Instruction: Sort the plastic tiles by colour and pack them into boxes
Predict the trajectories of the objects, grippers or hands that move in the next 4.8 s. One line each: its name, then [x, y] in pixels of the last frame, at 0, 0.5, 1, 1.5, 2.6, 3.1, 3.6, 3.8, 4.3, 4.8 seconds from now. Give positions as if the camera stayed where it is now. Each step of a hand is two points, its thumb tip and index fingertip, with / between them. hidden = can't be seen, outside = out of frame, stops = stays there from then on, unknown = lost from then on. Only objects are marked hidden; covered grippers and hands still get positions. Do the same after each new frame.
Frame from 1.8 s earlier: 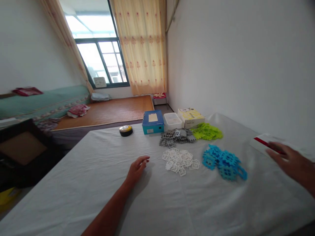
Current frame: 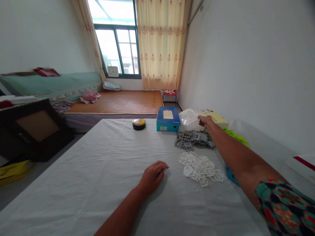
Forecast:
clear plastic container: [190, 121] [197, 122] [175, 188] [171, 189] stops
clear plastic lid: [190, 117] [197, 116] [177, 180] [174, 175] [137, 153] [131, 158] [131, 160] stops
left hand: [161, 172]/[169, 170] [159, 166]/[165, 163] [155, 178]/[159, 164] [154, 165]/[155, 154] [119, 153]/[119, 145] [117, 160]/[117, 152] [113, 156]/[113, 151] [113, 156]/[113, 152] [115, 155]/[115, 152] [116, 156]/[117, 152]
right hand: [196, 117]/[200, 117] [213, 124]/[215, 124] [204, 185]/[205, 186] [215, 184]/[208, 185] [236, 144]/[238, 134] [227, 147]/[221, 131] [233, 146]/[227, 134] [232, 145]/[226, 134] [234, 144]/[230, 132] [243, 140]/[239, 130]

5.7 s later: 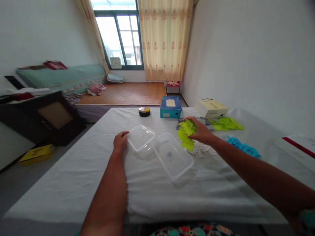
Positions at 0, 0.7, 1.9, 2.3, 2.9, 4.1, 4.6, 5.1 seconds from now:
handful of green tiles: [187, 134] [169, 155] [169, 155] [169, 155] [169, 155] [169, 155] [169, 155] hidden
handful of green tiles: hidden hidden hidden [227, 124] [232, 122] [236, 125] [237, 114] [170, 142]
right hand: [189, 135]/[185, 121] [210, 127]/[206, 118] unknown

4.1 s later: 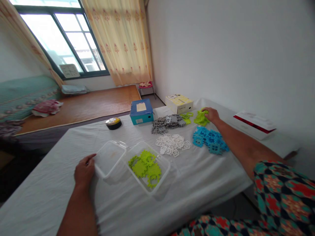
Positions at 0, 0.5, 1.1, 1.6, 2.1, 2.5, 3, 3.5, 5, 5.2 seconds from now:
handful of green tiles: [202, 115] [200, 107] [142, 155] hidden hidden hidden hidden hidden hidden hidden
handful of green tiles: hidden hidden hidden hidden hidden hidden hidden [197, 116] [206, 112] [200, 110]
right hand: [206, 115]/[202, 112] [198, 106]/[197, 102] [147, 160]/[139, 160] [144, 166]/[136, 162] [144, 167]/[133, 162] [176, 128]/[172, 120] [196, 124]/[198, 111] [193, 120]/[195, 115] [203, 115]/[203, 110] [197, 111]/[197, 105]

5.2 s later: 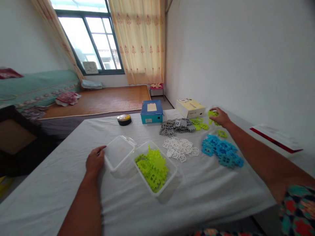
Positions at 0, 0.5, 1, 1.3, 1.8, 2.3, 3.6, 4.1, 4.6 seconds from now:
handful of green tiles: [213, 117] [149, 154] hidden hidden hidden hidden hidden hidden hidden
handful of green tiles: hidden hidden hidden hidden [200, 123] [199, 123] [200, 122] [207, 118] [199, 127]
right hand: [209, 117]/[210, 111] [147, 159]/[142, 146] [161, 169]/[157, 169] [203, 128]/[200, 125] [207, 129]/[203, 122] [198, 129]/[196, 121] [200, 125]/[199, 120] [204, 122]/[204, 119] unknown

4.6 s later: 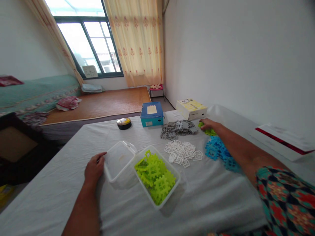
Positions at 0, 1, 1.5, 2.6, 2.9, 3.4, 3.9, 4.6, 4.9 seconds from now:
clear plastic lid: [119, 161] [119, 161] [119, 161] [119, 161] [119, 161] [119, 161] [118, 162] [118, 165] [132, 159]
handful of green tiles: [201, 129] [161, 180] hidden hidden hidden hidden hidden hidden hidden
handful of green tiles: [211, 132] [211, 132] [211, 130] [170, 152] [153, 170] hidden hidden hidden hidden

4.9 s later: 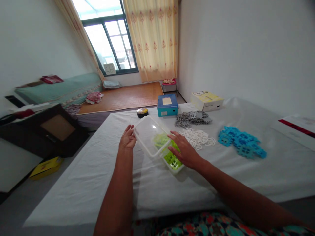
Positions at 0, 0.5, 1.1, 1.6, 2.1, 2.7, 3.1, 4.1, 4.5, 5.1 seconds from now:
clear plastic container: [171, 153] [171, 153] [173, 155] [173, 159] [209, 129] [244, 117] stops
clear plastic lid: [153, 136] [172, 148] [173, 149] [173, 155] [210, 124] [245, 111] stops
turquoise shoebox base: [167, 111] [167, 111] [167, 111] [167, 111] [167, 111] [167, 111] [167, 111] [158, 128] [169, 150] [169, 150]
blue shoebox lid: [167, 101] [167, 101] [167, 101] [167, 101] [167, 101] [167, 101] [167, 101] [158, 116] [165, 131] [128, 122]
left hand: [134, 130]/[131, 126] [153, 138]/[151, 135] [155, 141]/[154, 138] [156, 145]/[152, 140] [169, 131]/[170, 127] [160, 135]/[160, 133] [161, 135]/[162, 133] [160, 133]/[160, 129] [165, 150]/[165, 144] [114, 131]/[117, 128]
right hand: [171, 148]/[168, 137] [189, 155]/[186, 147] [189, 152]/[185, 147] [192, 159]/[186, 148] [232, 131]/[224, 125] [254, 116]/[252, 117] unknown

